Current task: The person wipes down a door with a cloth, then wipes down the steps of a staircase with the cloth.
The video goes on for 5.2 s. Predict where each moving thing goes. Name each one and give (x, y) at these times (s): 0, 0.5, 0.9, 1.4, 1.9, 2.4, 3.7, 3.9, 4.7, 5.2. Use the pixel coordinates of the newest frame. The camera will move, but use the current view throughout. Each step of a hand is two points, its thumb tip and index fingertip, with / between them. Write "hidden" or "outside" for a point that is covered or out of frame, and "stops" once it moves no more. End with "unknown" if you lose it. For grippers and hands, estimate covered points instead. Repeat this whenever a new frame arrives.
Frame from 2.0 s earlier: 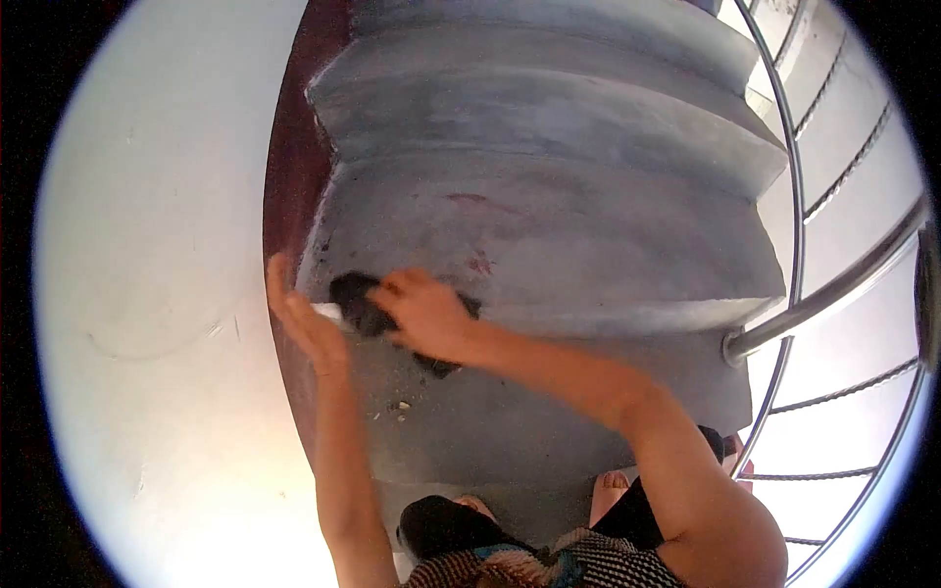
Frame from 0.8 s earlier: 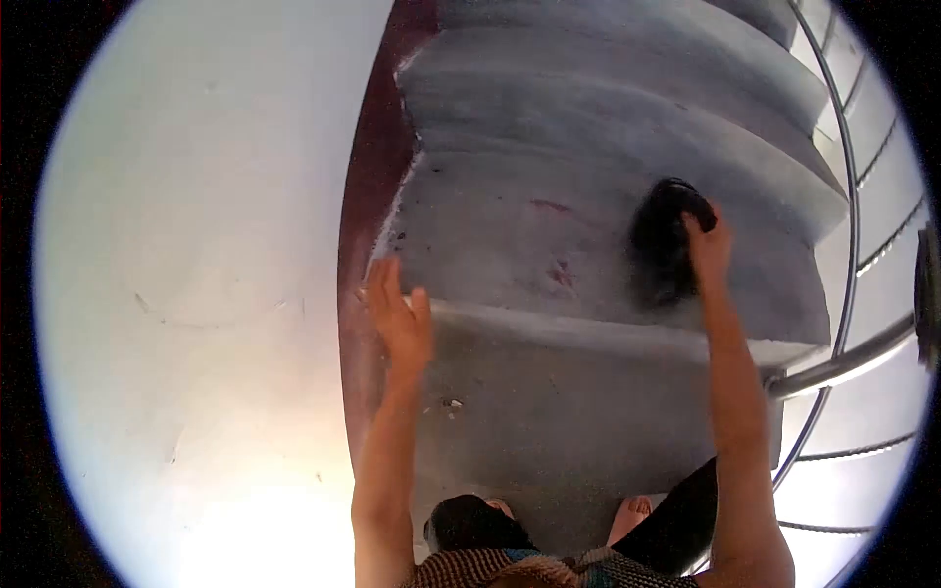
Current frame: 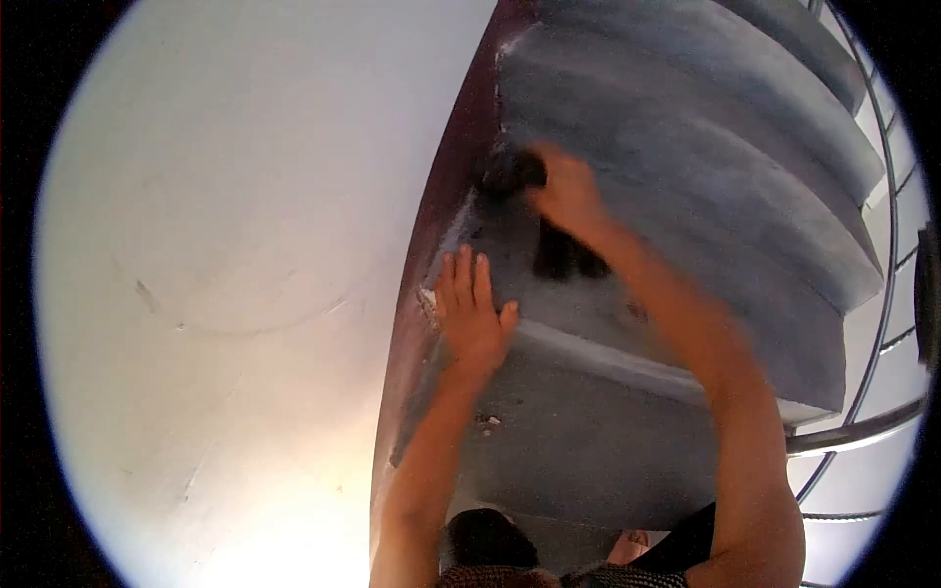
black cloth: (538, 203) (491, 264) (501, 223) (518, 290) (490, 357) (454, 299) (554, 395) (624, 396) (720, 395) (559, 349)
left hand: (509, 298)/(480, 257) (502, 320)/(464, 283) (453, 378)/(410, 347) (433, 417)/(397, 385) (427, 396)/(404, 363) (400, 394)/(383, 365) (469, 367)/(495, 339) (600, 385)/(612, 369) (531, 388)/(532, 366) (441, 373)/(440, 355)
right hand: (531, 194)/(525, 155) (495, 261)/(471, 229) (497, 217)/(491, 192) (535, 294)/(516, 259) (512, 357)/(494, 324) (443, 301)/(421, 274) (565, 384)/(574, 333) (610, 430)/(656, 385) (709, 395)/(735, 393) (536, 376)/(566, 353)

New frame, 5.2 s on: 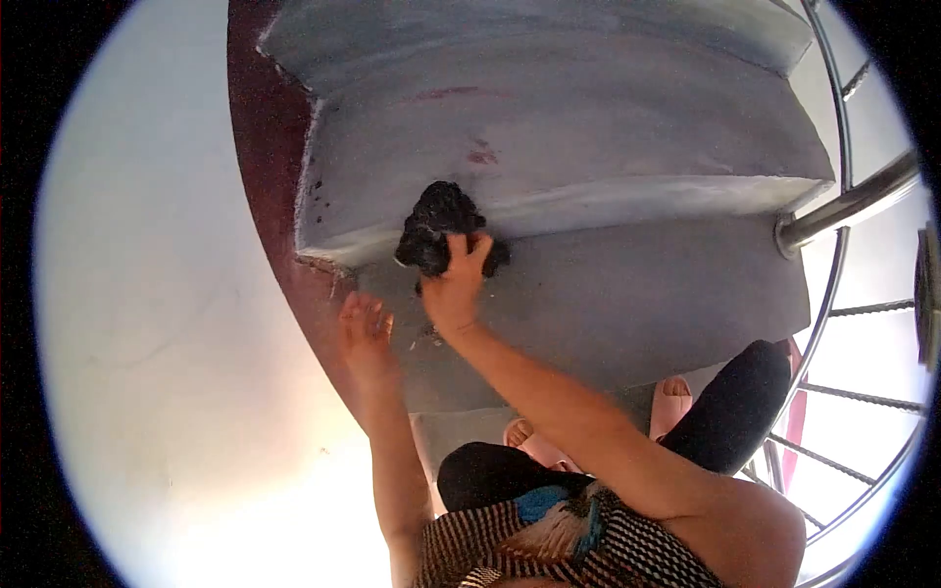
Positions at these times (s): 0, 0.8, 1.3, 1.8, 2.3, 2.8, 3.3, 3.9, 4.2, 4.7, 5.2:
black cloth: (444, 231) (636, 214) (592, 274) (719, 257) (713, 265) (742, 264) (795, 278) (659, 303) (792, 300) (796, 303) (714, 250)
left hand: (355, 308)/(355, 293) (394, 291)/(397, 277) (508, 275)/(509, 257) (615, 282)/(617, 270) (662, 273)/(663, 262) (649, 270)/(653, 258) (656, 284)/(660, 273) (620, 265)/(621, 256) (604, 276)/(607, 265) (607, 277)/(609, 265) (616, 276)/(618, 266)
right hand: (440, 267)/(450, 231) (630, 233)/(649, 219) (625, 258)/(611, 225) (715, 307)/(718, 254) (716, 323)/(710, 272) (743, 287)/(748, 267) (789, 287)/(802, 277) (661, 327)/(664, 298) (783, 304)/(801, 293) (786, 315)/(797, 306) (708, 272)/(703, 263)

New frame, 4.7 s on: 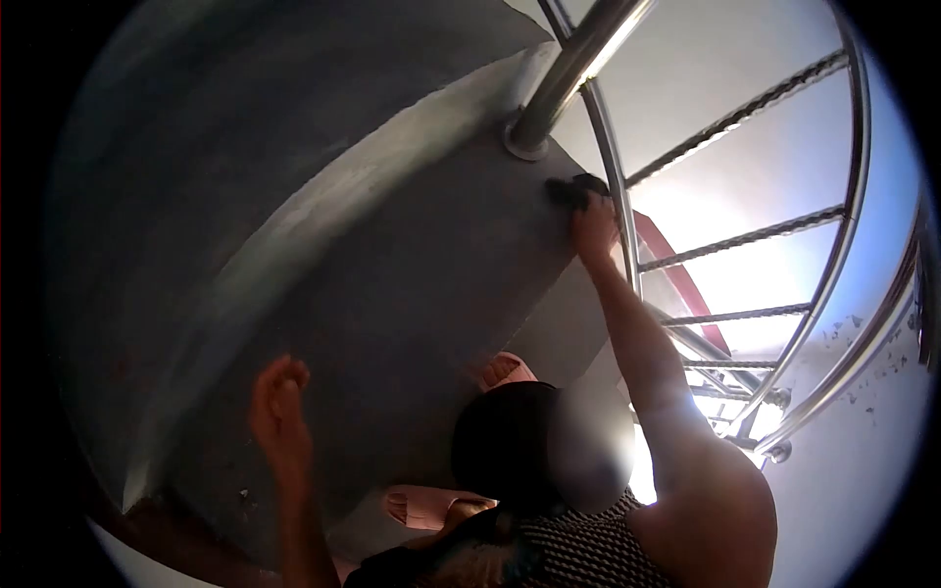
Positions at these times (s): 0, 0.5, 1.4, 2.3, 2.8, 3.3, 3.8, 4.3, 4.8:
black cloth: (579, 193) (429, 218) (283, 350) (306, 313) (425, 312) (297, 440) (275, 468) (225, 430) (146, 532)
left hand: (289, 381)/(288, 360) (292, 378)/(294, 357) (219, 405)/(224, 390) (238, 541)/(236, 532) (282, 525)/(274, 515) (301, 557)/(285, 562) (305, 564)/(294, 564) (297, 544)/(283, 562) (295, 541)/(280, 562)
right hand: (574, 212)/(583, 193) (435, 248)/(426, 241) (307, 375)/(284, 373) (327, 324)/(306, 295) (438, 335)/(421, 296) (321, 444)/(282, 420) (299, 464)/(264, 456) (238, 437)/(206, 414) (149, 520)/(140, 532)

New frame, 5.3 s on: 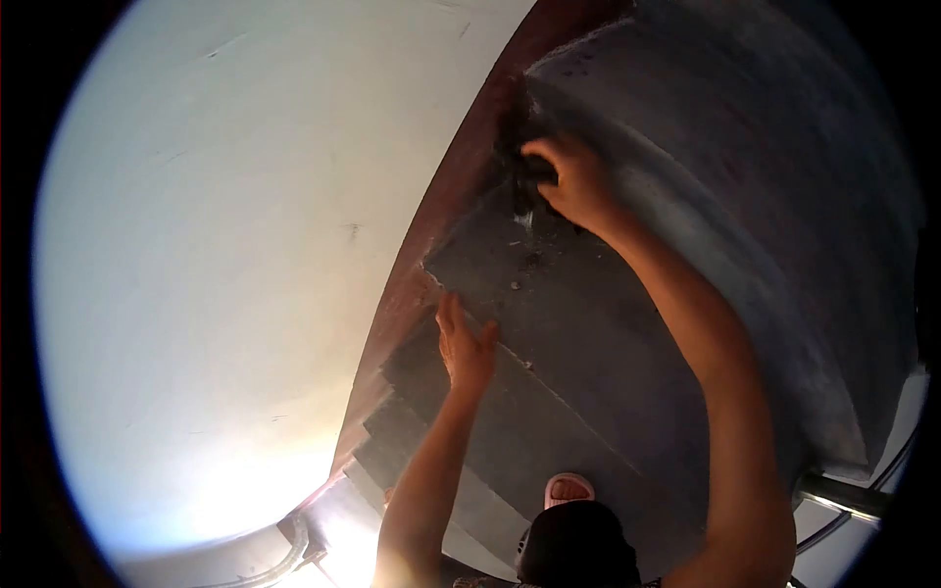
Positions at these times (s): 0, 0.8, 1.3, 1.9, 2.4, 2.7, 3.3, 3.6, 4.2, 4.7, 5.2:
black cloth: (529, 173) (518, 191) (578, 200) (561, 140) (552, 185) (480, 276) (526, 276) (455, 362) (679, 328) (605, 248) (660, 305)
left hand: (491, 325)/(453, 295) (494, 323)/(458, 293) (493, 327)/(459, 297) (494, 330)/(460, 298) (491, 325)/(451, 292) (480, 331)/(442, 307) (442, 357)/(464, 340) (416, 378)/(444, 359) (452, 367)/(463, 362) (441, 372)/(456, 364) (445, 352)/(459, 341)
right hand: (541, 181)/(524, 152) (522, 192)/(517, 163) (575, 226)/(568, 196) (544, 143)/(541, 127) (548, 195)/(542, 169) (490, 278)/(476, 254) (537, 305)/(525, 285) (467, 385)/(459, 357) (671, 343)/(704, 303) (597, 270)/(604, 245) (643, 327)/(661, 291)

